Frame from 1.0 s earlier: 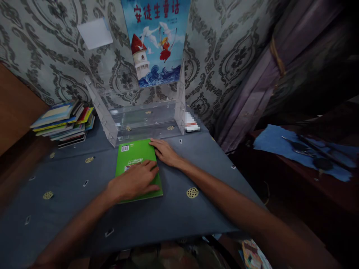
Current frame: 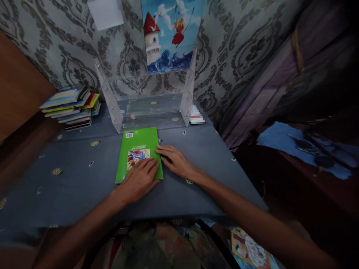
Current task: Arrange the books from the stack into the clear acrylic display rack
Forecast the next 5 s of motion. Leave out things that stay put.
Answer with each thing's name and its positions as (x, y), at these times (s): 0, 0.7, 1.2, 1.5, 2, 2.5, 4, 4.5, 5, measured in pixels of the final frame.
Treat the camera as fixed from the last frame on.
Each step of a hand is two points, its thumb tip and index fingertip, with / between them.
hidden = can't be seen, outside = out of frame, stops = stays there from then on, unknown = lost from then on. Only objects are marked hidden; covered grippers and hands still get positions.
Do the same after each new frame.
left hand: (160, 179)/(159, 165) (157, 177)/(160, 167) (158, 179)/(160, 167) (148, 189)/(158, 176) (131, 195)/(141, 180) (120, 194)/(127, 182) (122, 157)/(118, 151) (123, 157)/(121, 145) (110, 168)/(116, 146)
right hand: (162, 157)/(153, 152) (166, 174)/(156, 171) (167, 179)/(158, 179) (167, 180)/(158, 179) (167, 180)/(158, 179) (167, 180)/(157, 178) (158, 161)/(152, 153) (165, 154)/(156, 146) (156, 176)/(148, 152)

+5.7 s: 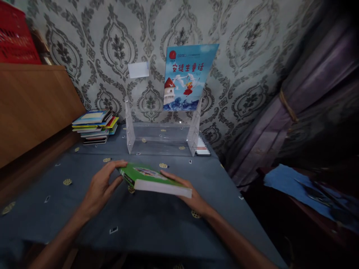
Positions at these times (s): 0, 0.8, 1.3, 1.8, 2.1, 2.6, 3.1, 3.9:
green Journey to the West book: (153, 181) (142, 182) (140, 184) (139, 185) (136, 184) stops
left hand: (122, 173)/(126, 165) (132, 165)/(130, 162) (130, 171)/(129, 167) (141, 167)/(142, 166) (161, 173)/(156, 168) (160, 172)/(157, 170) (160, 170)/(157, 171) (163, 172)/(159, 169)
right hand: (170, 191)/(161, 173) (162, 158)/(162, 167) (156, 167)/(158, 169) (163, 162)/(164, 167) (168, 157)/(165, 156) (171, 157)/(166, 155) (173, 156)/(168, 153) (167, 163)/(163, 163)

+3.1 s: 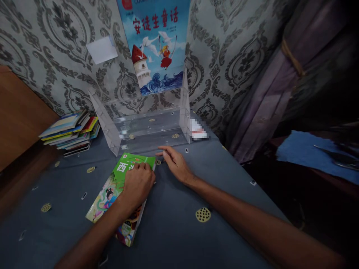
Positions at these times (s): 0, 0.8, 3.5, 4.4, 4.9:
green Journey to the West book: (123, 194) (122, 194) (116, 188) (112, 195) (112, 195)
left hand: (151, 171)/(148, 173) (154, 173)/(151, 169) (139, 166)/(141, 159) (135, 184)/(142, 180) (133, 201)/(139, 191)
right hand: (163, 152)/(157, 148) (158, 161)/(154, 161) (129, 139)/(130, 140) (143, 175)/(133, 170) (142, 190)/(129, 183)

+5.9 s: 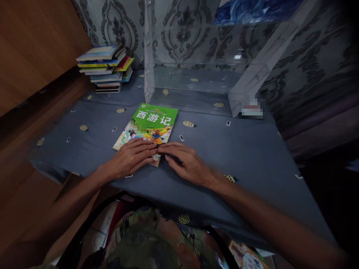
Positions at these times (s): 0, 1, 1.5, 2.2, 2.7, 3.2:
left hand: (151, 160)/(159, 152) (163, 146)/(170, 139) (175, 118)/(179, 114) (175, 116)/(180, 113) (149, 111)/(154, 109) (138, 108)/(139, 104)
right hand: (166, 156)/(155, 152) (162, 167)/(153, 165) (164, 168)/(153, 165) (168, 163)/(156, 161) (171, 133)/(169, 121) (169, 127)/(170, 116)

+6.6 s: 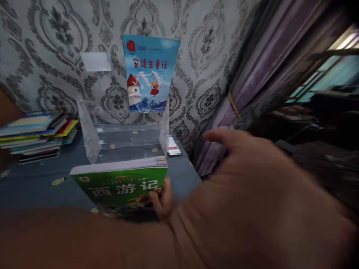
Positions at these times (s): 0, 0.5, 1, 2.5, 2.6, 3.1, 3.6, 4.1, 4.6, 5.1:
green Journey to the West book: hidden hidden (124, 190) (149, 78) (149, 82) (150, 88) (148, 96) (146, 101) stops

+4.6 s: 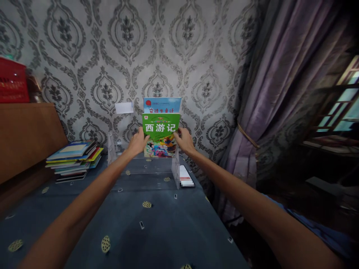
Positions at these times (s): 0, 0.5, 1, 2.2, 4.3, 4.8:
right hand: (174, 133)/(174, 129) (174, 130)/(171, 128) (174, 130)/(171, 128) (175, 132)/(174, 129) (140, 191)/(135, 191) (124, 196)/(119, 198)

